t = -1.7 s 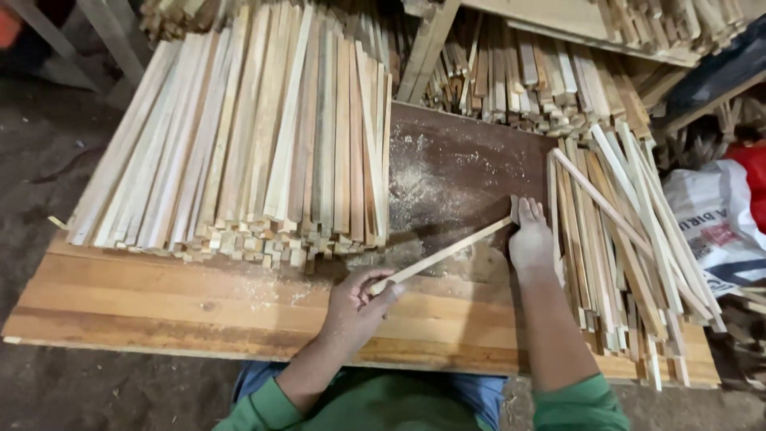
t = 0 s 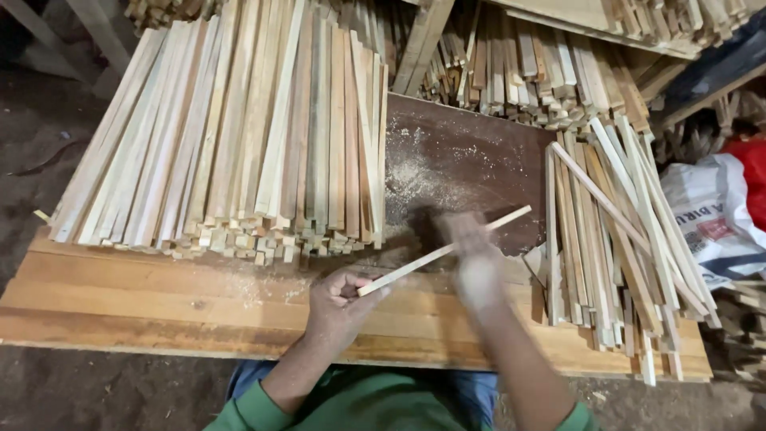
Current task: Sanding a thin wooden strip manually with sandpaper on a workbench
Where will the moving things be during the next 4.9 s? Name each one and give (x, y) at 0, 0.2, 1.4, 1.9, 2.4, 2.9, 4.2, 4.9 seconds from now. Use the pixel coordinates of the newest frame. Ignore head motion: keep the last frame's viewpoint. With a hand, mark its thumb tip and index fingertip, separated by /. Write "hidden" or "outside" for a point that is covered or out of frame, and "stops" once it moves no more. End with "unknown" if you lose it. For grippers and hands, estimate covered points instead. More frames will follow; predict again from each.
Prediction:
brown sandpaper pad: (457, 227) (521, 211) (505, 218) (426, 256) (533, 194) (362, 163) (589, 181) (481, 233)
thin pale wooden strip: (445, 250) (445, 249) (448, 250) (450, 257) (448, 244) (341, 129) hidden hidden
thin pinkish wooden strip: (614, 212) (614, 212) (614, 212) (614, 212) (614, 212) (614, 212) (590, 158) (464, 268)
left hand: (386, 292)/(370, 294) (383, 284)/(378, 275) (384, 293)/(367, 290) (388, 291)/(380, 287) (394, 285)/(388, 287) (352, 212)/(345, 216) (475, 294)/(468, 263) (405, 318)/(406, 305)
right hand: (466, 257)/(451, 231) (527, 223)/(525, 205) (506, 243)/(489, 206) (453, 268)/(432, 248) (533, 209)/(531, 187) (385, 185)/(378, 159) (575, 190)/(584, 177) (492, 242)/(472, 219)

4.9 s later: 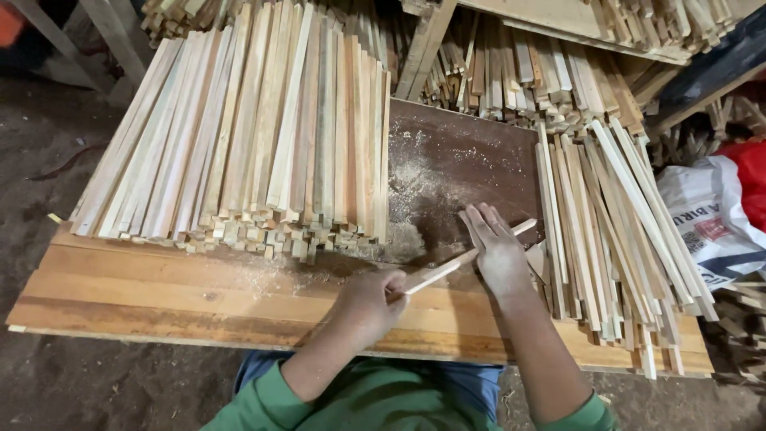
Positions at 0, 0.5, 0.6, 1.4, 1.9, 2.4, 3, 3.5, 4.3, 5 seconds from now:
brown sandpaper pad: (478, 227) (449, 251) (407, 277) (510, 225) (516, 216) (496, 221) (397, 274) (394, 270) (508, 213) (498, 221)
thin pinkish wooden strip: (462, 260) (457, 252) (459, 256) (444, 253) (446, 249) (450, 244) (456, 247) stops
left hand: (406, 309)/(407, 298) (397, 281)/(386, 269) (402, 288)/(390, 277) (387, 289)/(373, 280) (381, 290)/(372, 280) (381, 288)/(374, 275) (382, 286)/(371, 278) (380, 288)/(367, 276) (383, 283)/(373, 277) (382, 288)/(379, 283)
right hand: (488, 236)/(468, 214) (451, 259)/(432, 238) (420, 270)/(405, 252) (509, 247)/(509, 212) (516, 236)/(515, 206) (490, 241)/(483, 211) (419, 271)/(403, 244) (416, 279)/(402, 255) (506, 240)/(491, 204) (503, 245)/(494, 216)

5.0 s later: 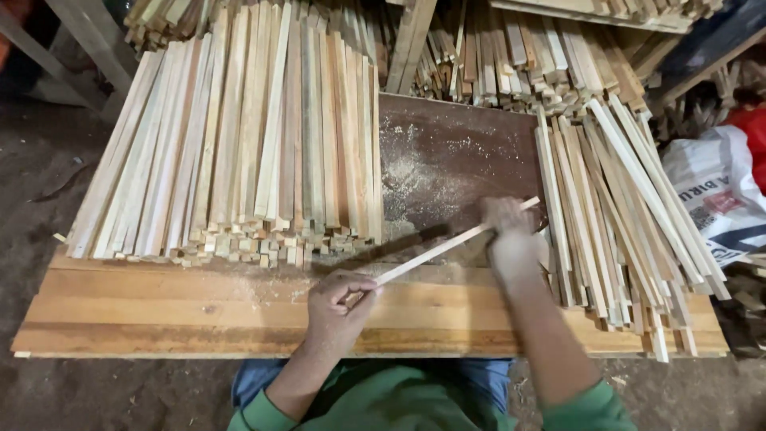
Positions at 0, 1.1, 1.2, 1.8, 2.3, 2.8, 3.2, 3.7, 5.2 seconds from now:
brown sandpaper pad: (497, 214) (478, 214) (503, 201) (413, 271) (400, 291) (457, 152) (329, 147) (578, 245) (500, 232)
thin pinkish wooden strip: (452, 243) (447, 237) (439, 242) (454, 247) (458, 251) (407, 150) (328, 133) hidden hidden
left hand: (380, 292)/(376, 287) (373, 290)/(358, 289) (377, 283)/(366, 284) (384, 296)/(376, 291) (383, 296)/(375, 293) (358, 253)/(355, 255) (352, 231)/(334, 231) (489, 279)/(487, 258) (362, 295)/(359, 281)
right hand: (503, 238)/(492, 209) (479, 222)/(467, 201) (514, 224)/(509, 191) (426, 283)/(410, 253) (406, 287)/(401, 261) (444, 183)/(443, 145) (336, 161)/(324, 131) (578, 248)/(590, 223) (521, 244)/(501, 217)

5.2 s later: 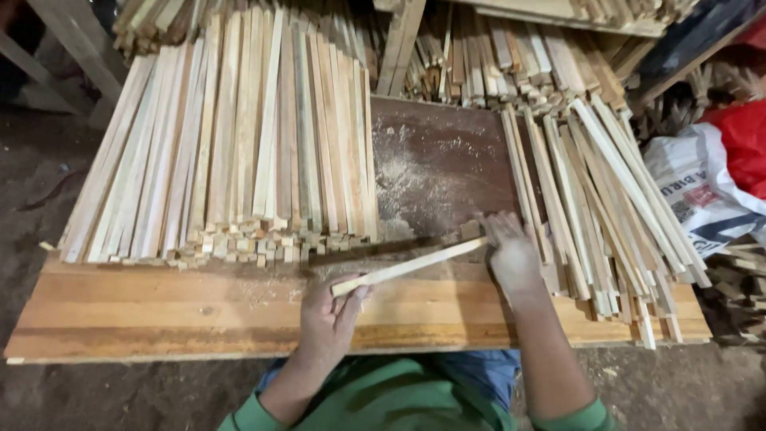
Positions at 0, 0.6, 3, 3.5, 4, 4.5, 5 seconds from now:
brown sandpaper pad: (492, 230) (502, 233) (492, 209) (492, 206) (473, 209) (427, 247) (460, 227)
thin pale wooden strip: (416, 263) (425, 266) (420, 253) (426, 262) (430, 250) (439, 251) (439, 256)
left hand: (360, 293)/(357, 280) (366, 298)/(368, 284) (363, 292)/(360, 280) (367, 307)/(352, 310) (367, 305)/(351, 307) (366, 304)/(355, 299) (362, 307)/(337, 321)
right hand: (512, 241)/(492, 216) (512, 260)/(494, 219) (497, 229)/(490, 197) (508, 233)/(486, 193) (487, 235)/(466, 200) (442, 270)/(424, 240) (467, 245)/(454, 221)

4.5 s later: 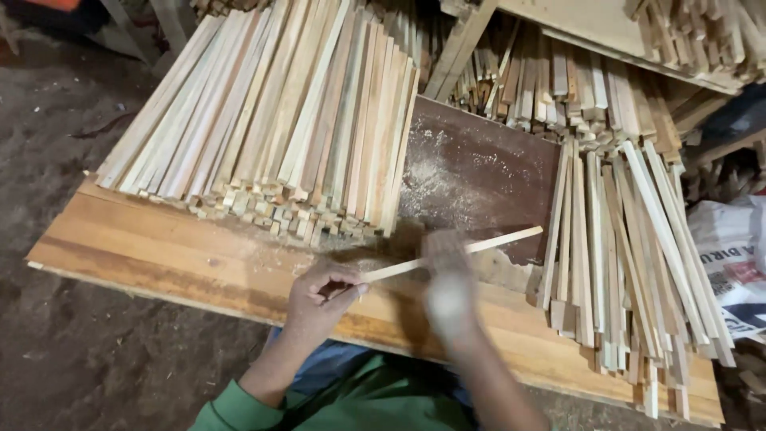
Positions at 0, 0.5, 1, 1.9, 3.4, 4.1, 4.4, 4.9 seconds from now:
brown sandpaper pad: (439, 250) (478, 238) (516, 221) (458, 241) (406, 175) (543, 261) (546, 257) (444, 262)
thin pale wooden strip: (450, 254) (449, 259) (440, 258) (449, 254) (401, 154) hidden hidden hidden
thin pale wooden strip: hidden hidden hidden hidden hidden (531, 212) (483, 253) (457, 269)
left hand: (365, 288)/(356, 281) (360, 291)/(334, 298) (360, 296)/(335, 305) (375, 291)/(354, 295) (401, 237)/(402, 243) (514, 312)/(506, 295) (420, 288)/(420, 281) (368, 295)/(351, 270)
right hand: (449, 277)/(438, 243) (481, 258)/(473, 231) (491, 242)/(506, 219) (469, 259)/(458, 234) (414, 200)/(404, 174) (539, 272)/(534, 263) (539, 270)/(545, 242) (447, 279)/(436, 252)

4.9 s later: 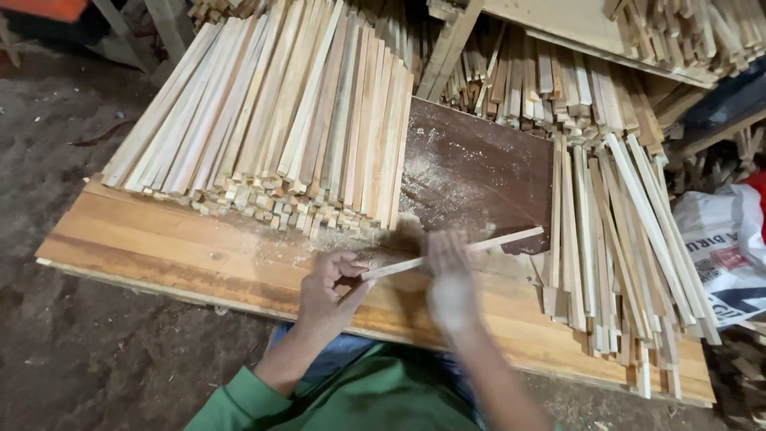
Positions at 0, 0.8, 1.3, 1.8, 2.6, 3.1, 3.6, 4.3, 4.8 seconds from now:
brown sandpaper pad: (440, 251) (440, 245) (390, 268) (511, 210) (419, 254) (520, 218) (390, 271) (403, 267) (501, 208)
thin pale wooden strip: (452, 253) (448, 244) (443, 242) (442, 234) (454, 246) (452, 247) (442, 247) stops
left hand: (368, 281)/(350, 257) (359, 282)/(347, 261) (358, 280)/(344, 261) (374, 266)/(359, 259) (370, 281)/(356, 267) (387, 275)/(376, 267) (366, 279)/(348, 260) (365, 279)/(350, 264) (376, 284)/(372, 280)
right hand: (444, 268)/(432, 242) (436, 246)/(436, 252) (408, 281)/(393, 248) (505, 231)/(515, 203) (395, 280)/(374, 254) (524, 228)/(527, 204) (409, 288)/(387, 252) (415, 268)/(401, 252) (511, 227)/(509, 198)

